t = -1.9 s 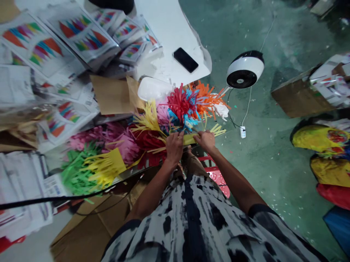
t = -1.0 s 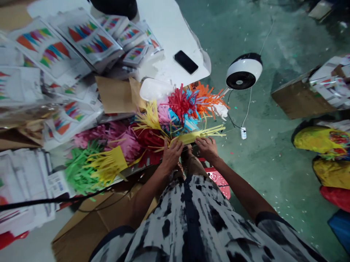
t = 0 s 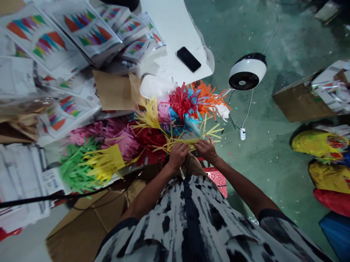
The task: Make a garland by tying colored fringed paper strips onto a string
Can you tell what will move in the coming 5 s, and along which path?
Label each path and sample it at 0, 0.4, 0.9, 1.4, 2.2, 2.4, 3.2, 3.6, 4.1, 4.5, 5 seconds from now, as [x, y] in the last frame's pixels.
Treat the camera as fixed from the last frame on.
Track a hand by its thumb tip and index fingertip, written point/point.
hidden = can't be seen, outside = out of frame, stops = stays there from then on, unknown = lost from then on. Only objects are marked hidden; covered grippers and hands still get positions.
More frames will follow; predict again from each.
left hand: [188, 151]/[191, 147] [187, 146]/[187, 147] [181, 142]/[179, 143] [181, 141]/[179, 139] [185, 150]/[190, 143] [175, 149]/[180, 147] [186, 144]/[187, 142] [183, 141]/[182, 142] [183, 139]/[181, 139] [182, 146]/[186, 143] [188, 142]/[189, 142]
right hand: [197, 147]/[194, 147] [195, 142]/[195, 142] [194, 138]/[197, 139] [194, 138]/[196, 138] [197, 147]/[192, 142] [197, 144]/[193, 142] [193, 142]/[193, 140] [195, 137]/[196, 138] [194, 136]/[194, 136] [198, 145]/[192, 140] [198, 142]/[195, 140]

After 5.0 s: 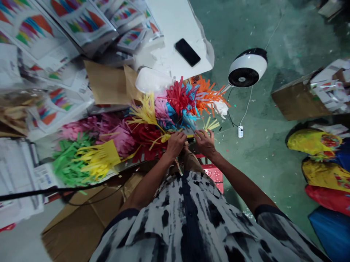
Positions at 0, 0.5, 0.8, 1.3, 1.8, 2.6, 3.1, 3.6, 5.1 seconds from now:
pale yellow fringed paper strip: [190, 135] [187, 135] [187, 136] [186, 135] [187, 136] [185, 145] [166, 171] [148, 187] [168, 148]
left hand: [186, 139]/[186, 139] [185, 137]/[185, 137] [184, 136]/[183, 136] [180, 135]/[178, 136] [185, 141]/[187, 139] [183, 147]/[183, 149] [173, 154]/[181, 158] [153, 176]/[157, 166] [173, 131]/[172, 134]
right hand: [196, 139]/[192, 136] [190, 137]/[190, 138] [190, 135]/[191, 136] [193, 134]/[195, 134] [191, 139]/[189, 139] [187, 147]/[187, 147] [186, 151]/[179, 149] [150, 166]/[154, 163] [164, 123]/[169, 128]

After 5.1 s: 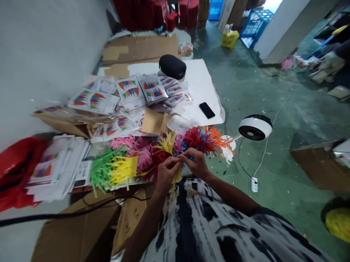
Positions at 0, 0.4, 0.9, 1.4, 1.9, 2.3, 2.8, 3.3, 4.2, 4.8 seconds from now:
pale yellow fringed paper strip: [177, 173] [175, 163] [170, 160] [165, 152] [160, 151] [159, 153] [159, 153] stops
left hand: [183, 162]/[183, 164] [177, 154]/[174, 153] [172, 151]/[172, 153] [168, 143]/[168, 145] [165, 144]/[166, 144] stops
right hand: [179, 155]/[181, 159] [180, 135]/[179, 136] [178, 126]/[178, 126] [172, 127]/[172, 127] [167, 140]/[167, 139] [166, 142]/[166, 141] [165, 141]/[167, 140] [166, 142]/[168, 140] [169, 145]/[168, 144] [169, 142]/[172, 141]

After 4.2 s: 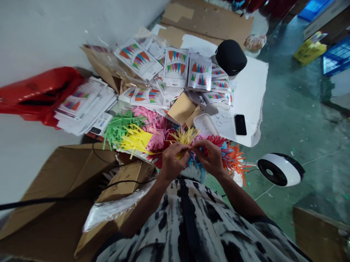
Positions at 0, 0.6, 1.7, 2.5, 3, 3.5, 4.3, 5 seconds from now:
pale yellow fringed paper strip: [181, 153] [181, 152] [179, 152] [180, 134] stops
green fringed paper strip: [119, 128] [119, 128] [119, 128] [119, 128] [119, 128] [119, 128] [110, 129] [104, 127]
left hand: [190, 150]/[191, 150] [191, 149]/[190, 148] [178, 157]/[179, 158] [108, 122]/[110, 124] [107, 124]/[109, 124] [106, 132]/[108, 132] [104, 132]/[106, 132] [100, 127]/[102, 126]
right hand: [194, 149]/[193, 148] [196, 147]/[198, 145] [181, 150]/[184, 148] [170, 150]/[171, 150] [7, 148]/outside unknown

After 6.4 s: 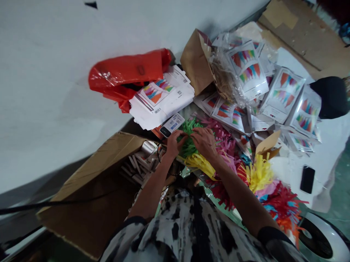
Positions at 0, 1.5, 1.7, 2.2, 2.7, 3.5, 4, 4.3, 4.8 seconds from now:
green fringed paper strip: [189, 138] [189, 138] [190, 139] [195, 139] [221, 138] [197, 141] [191, 140] [192, 140] [194, 142]
left hand: [188, 136]/[187, 136] [189, 138]/[188, 136] [187, 139]/[187, 135] [191, 138]/[190, 138] [175, 131]/[175, 131] [186, 137]/[185, 136] [187, 142]/[186, 138] [186, 140]/[186, 136] [186, 143]/[188, 141]
right hand: [192, 136]/[189, 136] [191, 136]/[190, 131] [198, 136]/[194, 132] [205, 135]/[198, 133] [258, 136]/[255, 133] [215, 145]/[208, 140] [196, 143]/[194, 143] [197, 143]/[196, 143] [201, 141]/[201, 142]

